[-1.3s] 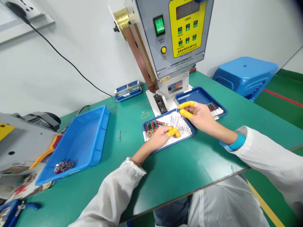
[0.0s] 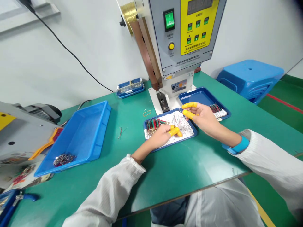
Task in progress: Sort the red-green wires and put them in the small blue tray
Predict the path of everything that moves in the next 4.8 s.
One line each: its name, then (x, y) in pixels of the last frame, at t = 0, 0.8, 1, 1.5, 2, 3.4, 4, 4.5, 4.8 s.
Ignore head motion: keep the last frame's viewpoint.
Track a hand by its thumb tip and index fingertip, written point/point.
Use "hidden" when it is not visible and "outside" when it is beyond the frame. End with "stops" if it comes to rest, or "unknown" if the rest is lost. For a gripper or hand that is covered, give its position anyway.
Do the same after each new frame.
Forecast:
right hand: (182, 112)/(183, 109) (182, 113)/(183, 108) (182, 112)/(183, 107) (181, 113)/(182, 108) (181, 115)/(182, 109) (177, 122)/(179, 114) (182, 114)/(184, 107) (180, 115)/(182, 109) (178, 119)/(180, 112)

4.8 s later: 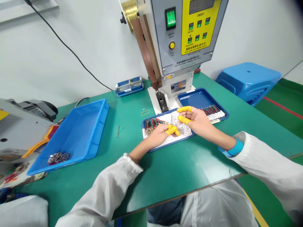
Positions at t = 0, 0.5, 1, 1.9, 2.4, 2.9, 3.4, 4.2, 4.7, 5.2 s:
right hand: (177, 119)/(179, 113) (177, 119)/(179, 111) (177, 120)/(178, 112) (177, 119)/(178, 111) (177, 121)/(176, 113) (178, 119)/(179, 110) (178, 121)/(178, 111) (176, 122)/(176, 114) (176, 122)/(177, 114) (178, 119)/(182, 107)

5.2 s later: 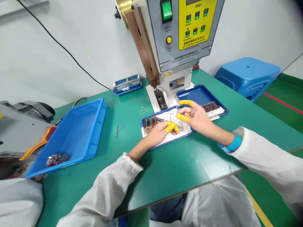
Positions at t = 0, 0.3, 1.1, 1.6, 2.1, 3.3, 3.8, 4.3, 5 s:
left hand: (177, 125)/(179, 133) (178, 126)/(178, 134) (178, 128)/(179, 134) (176, 124)/(178, 131) (176, 126)/(178, 131) (179, 132)/(176, 140) (179, 133)/(177, 141) (179, 131)/(178, 139) (179, 130)/(178, 136)
right hand: (177, 118)/(180, 105) (177, 117)/(180, 105) (175, 121)/(176, 110) (178, 115)/(177, 107) (182, 120)/(176, 119) (181, 109)/(181, 104) (180, 109)/(182, 105) (178, 117)/(178, 109) (175, 125)/(174, 117)

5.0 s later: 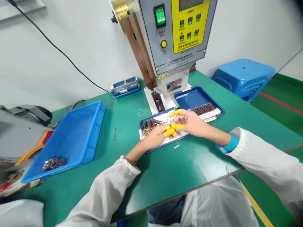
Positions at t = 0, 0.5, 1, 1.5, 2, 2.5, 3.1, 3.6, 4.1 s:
left hand: (176, 132)/(176, 138) (176, 131)/(177, 135) (177, 132)/(177, 132) (176, 131)/(173, 130) (174, 135)/(169, 132) (174, 133)/(169, 131) (174, 130)/(172, 129) (174, 132)/(173, 130) (176, 135)/(174, 132)
right hand: (172, 127)/(171, 119) (174, 122)/(172, 112) (173, 123)/(173, 117) (173, 122)/(174, 118) (173, 120)/(173, 118) (172, 125)/(172, 121) (172, 126)/(171, 124) (172, 129)/(170, 126) (172, 125)/(172, 122)

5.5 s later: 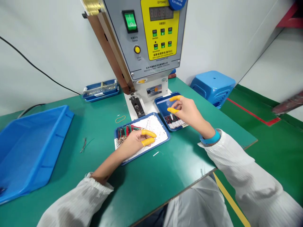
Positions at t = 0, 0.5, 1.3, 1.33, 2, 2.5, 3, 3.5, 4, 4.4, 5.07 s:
thin red-green wire with white sleeve: (171, 112) (170, 118) hidden hidden hidden hidden hidden hidden hidden hidden hidden
right hand: (169, 110)/(169, 103) (169, 118)/(168, 114) (168, 119)/(167, 111) (168, 119)/(167, 112) (169, 118)/(167, 113) (170, 118)/(168, 114) (172, 119)/(169, 115) (176, 123)/(169, 121) stops

